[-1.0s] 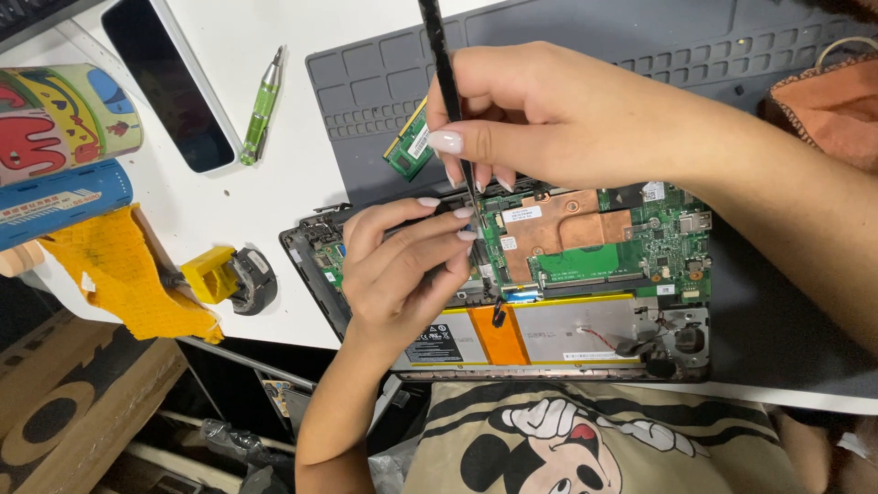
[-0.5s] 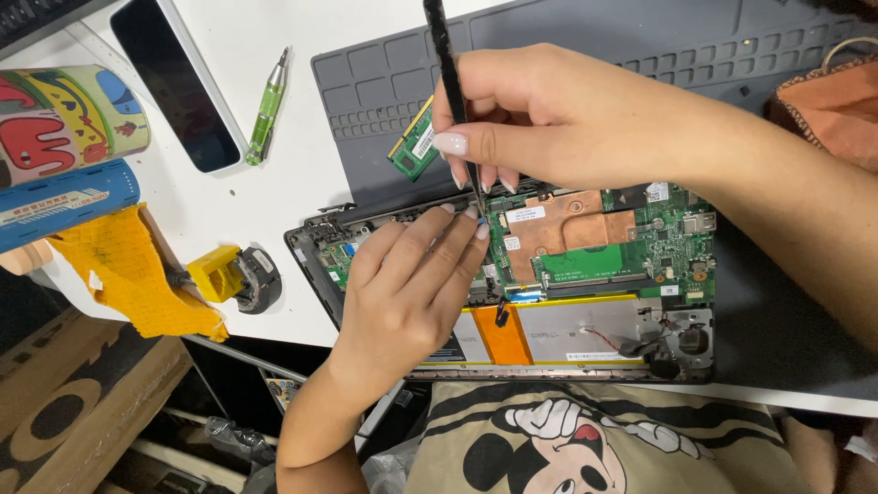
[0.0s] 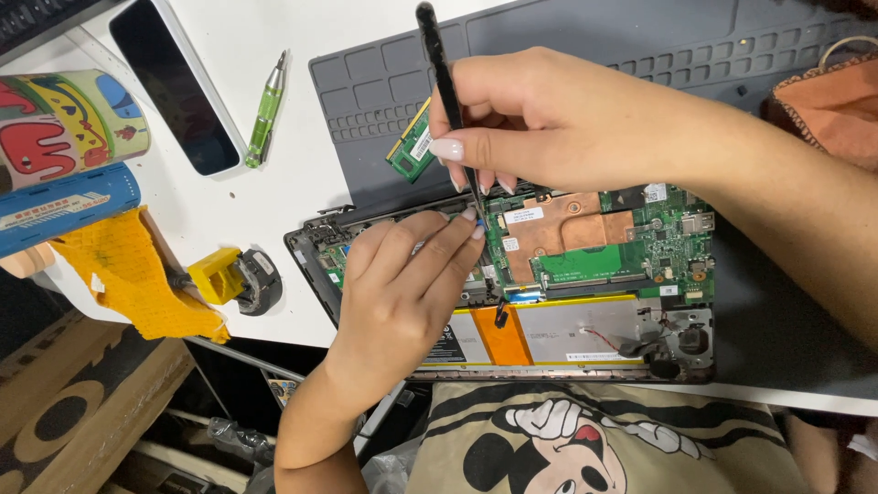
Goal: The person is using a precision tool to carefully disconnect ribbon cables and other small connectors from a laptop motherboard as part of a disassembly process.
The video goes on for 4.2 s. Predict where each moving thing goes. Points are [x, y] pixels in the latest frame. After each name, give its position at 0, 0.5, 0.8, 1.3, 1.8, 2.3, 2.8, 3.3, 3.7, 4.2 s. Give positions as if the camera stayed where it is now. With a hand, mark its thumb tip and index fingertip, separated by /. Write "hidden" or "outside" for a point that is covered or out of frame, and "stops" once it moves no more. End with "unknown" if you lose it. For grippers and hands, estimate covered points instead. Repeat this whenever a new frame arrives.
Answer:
black precision tweezers: [451, 110] [454, 107] [455, 112] [462, 111] [473, 115] [472, 123] [467, 130] [466, 130] stops
ribbon cable with blue tab: [479, 224] [475, 224] [470, 227] [450, 231] [448, 233] [450, 234] [456, 231] stops
left hand: [470, 246]/[474, 238] [470, 242]/[472, 236] [469, 237]/[454, 230] [449, 238]/[437, 238] [439, 238]/[438, 239] [442, 235]/[439, 243] [453, 236]/[447, 237] stops
right hand: [448, 147]/[450, 152] [447, 152]/[445, 158] [445, 161]/[454, 165] [450, 157]/[461, 164] [465, 157]/[466, 163] [462, 162]/[465, 169] [454, 173]/[462, 180] stops

